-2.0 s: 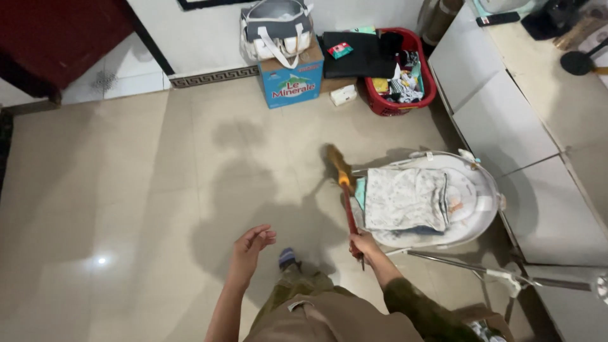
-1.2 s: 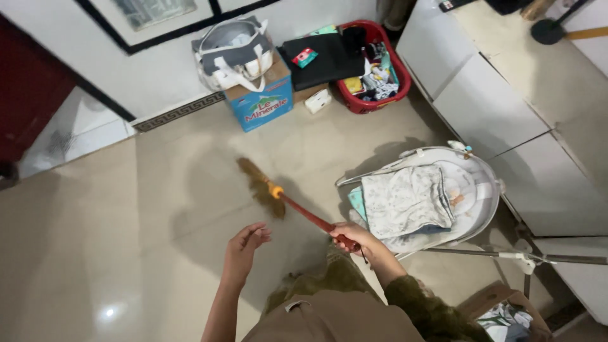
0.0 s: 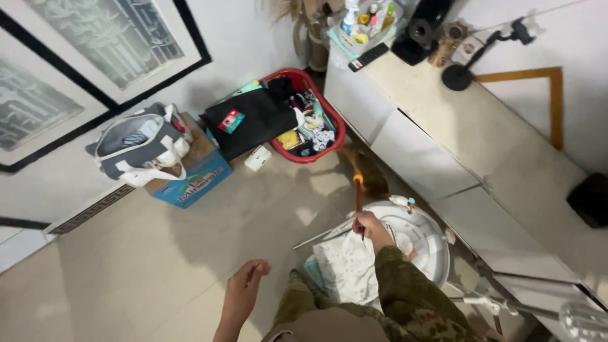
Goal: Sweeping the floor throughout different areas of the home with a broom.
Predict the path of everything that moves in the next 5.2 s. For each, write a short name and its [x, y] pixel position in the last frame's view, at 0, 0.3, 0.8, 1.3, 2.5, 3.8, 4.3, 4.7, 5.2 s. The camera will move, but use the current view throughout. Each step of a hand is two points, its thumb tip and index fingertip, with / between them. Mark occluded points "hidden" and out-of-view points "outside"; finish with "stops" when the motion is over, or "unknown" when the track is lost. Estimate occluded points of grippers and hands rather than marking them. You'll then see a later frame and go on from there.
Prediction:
straw broom with red handle: [359, 180] [309, 210] [253, 189] [185, 243] outside outside [3, 233] outside outside
left hand: [259, 266]/[264, 264] [241, 276]/[249, 278] [195, 288]/[205, 297] outside outside outside outside outside outside
right hand: [351, 213]/[353, 215] [315, 252]/[316, 256] [292, 243]/[288, 237] [220, 270]/[220, 271] [135, 310]/[139, 312] [54, 224]/[59, 228] [50, 249]/[55, 248] outside outside

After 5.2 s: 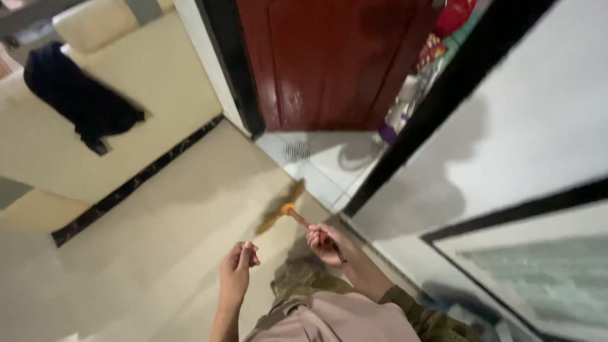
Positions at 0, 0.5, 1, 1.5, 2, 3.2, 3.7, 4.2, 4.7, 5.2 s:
straw broom with red handle: [290, 211] [329, 142] [340, 98] [378, 65] [429, 48] [587, 72] outside outside outside outside
left hand: [247, 243]/[256, 251] [271, 163]/[278, 172] [284, 87]/[287, 97] [334, 50]/[333, 58] [410, 23]/[411, 29] [558, 49]/[555, 56] outside outside outside outside
right hand: [313, 223]/[315, 226] [340, 142]/[339, 144] [368, 89]/[370, 95] [404, 63]/[400, 68] [452, 50]/[447, 54] [597, 85]/[593, 88] outside outside outside outside

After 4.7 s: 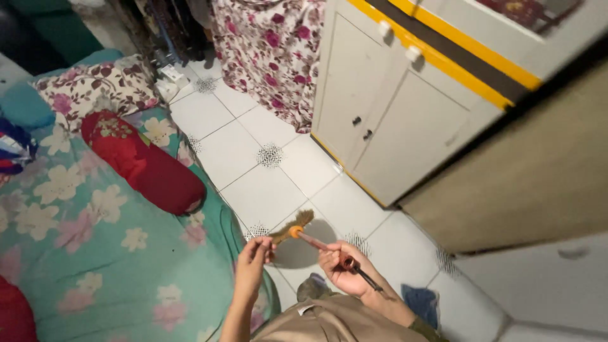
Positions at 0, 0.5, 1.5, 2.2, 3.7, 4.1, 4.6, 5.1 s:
straw broom with red handle: [298, 234] [267, 128] [193, 7] outside [218, 54] [206, 20] [221, 84] [242, 57]
left hand: [266, 241]/[273, 242] [248, 174]/[253, 175] [169, 44]/[175, 48] outside outside outside [179, 4]/[182, 11] [210, 6]/[210, 13]
right hand: [329, 245]/[324, 249] [299, 141]/[298, 143] [209, 5]/[208, 9] outside [193, 60]/[188, 62] [178, 42]/[171, 42] [192, 79]/[192, 82] [212, 69]/[204, 71]

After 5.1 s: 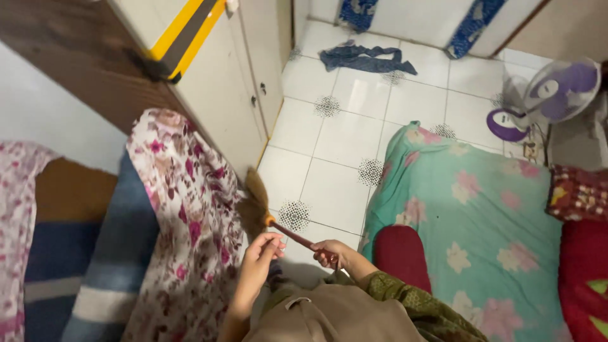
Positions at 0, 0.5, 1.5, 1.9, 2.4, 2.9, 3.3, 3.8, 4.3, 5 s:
straw broom with red handle: [270, 221] [329, 171] [353, 341] [341, 237] [324, 167] [295, 199] [356, 125] [295, 118] [350, 111] [306, 88]
left hand: [275, 241]/[282, 238] [305, 215]/[313, 190] [344, 276]/[349, 275] [323, 275]/[337, 269] [301, 194]/[311, 184] [292, 143]/[298, 141] [298, 130]/[301, 128] [315, 101]/[319, 101] [300, 68]/[305, 70] [292, 42]/[296, 46]
right hand: [309, 245]/[319, 252] [322, 188]/[314, 193] [340, 288]/[339, 282] [335, 254]/[333, 256] [314, 220]/[314, 216] [319, 217]/[322, 223] [352, 166]/[352, 167] [331, 155]/[331, 162] [350, 140]/[350, 142] [328, 112]/[328, 115]

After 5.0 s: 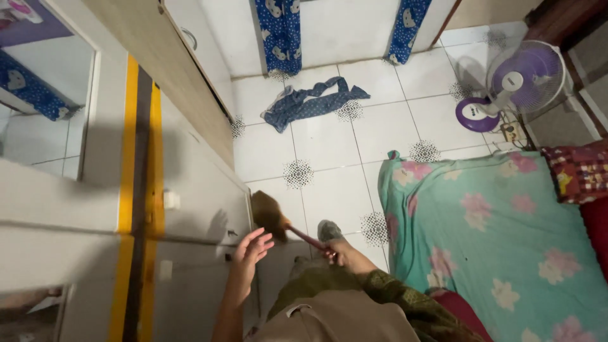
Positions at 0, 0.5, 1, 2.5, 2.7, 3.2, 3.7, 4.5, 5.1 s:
straw broom with red handle: [284, 224] [303, 129] [288, 127] [352, 78] [324, 34] [324, 31] outside [268, 20] [331, 28]
left hand: [259, 241]/[264, 230] [284, 162]/[286, 159] [278, 137]/[279, 137] [288, 62]/[294, 62] [290, 43]/[295, 45] [303, 1]/[306, 7] [310, 1]/[312, 1] outside [255, 5]/[260, 10]
right hand: [322, 244]/[324, 249] [332, 170]/[325, 173] [322, 148]/[320, 149] [339, 112]/[337, 115] [328, 76]/[325, 77] [352, 50]/[348, 50] [370, 13]/[368, 15] [301, 48]/[300, 50] [318, 62]/[317, 67]

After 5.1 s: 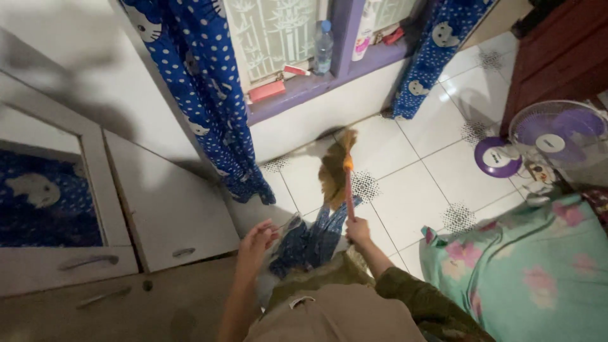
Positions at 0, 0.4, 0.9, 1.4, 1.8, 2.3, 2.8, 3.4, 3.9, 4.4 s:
straw broom with red handle: [348, 168] [295, 186] [378, 153] [411, 103] [414, 146] [481, 103] [459, 187] [466, 126] [535, 187] [502, 130]
left hand: [268, 229]/[271, 220] [298, 212]/[302, 204] [353, 157]/[355, 152] [383, 127]/[384, 126] [416, 114]/[417, 114] [415, 84]/[417, 87] [441, 93]/[444, 99] [420, 85]/[424, 91] [441, 87]/[443, 93] [488, 77]/[492, 83]
right hand: [346, 220]/[345, 224] [327, 242]/[326, 240] [395, 192]/[396, 194] [432, 163]/[431, 163] [435, 178]/[437, 181] [451, 134]/[450, 136] [434, 162]/[433, 163] [455, 152]/[454, 152] [474, 190]/[474, 192] [487, 158]/[487, 163]

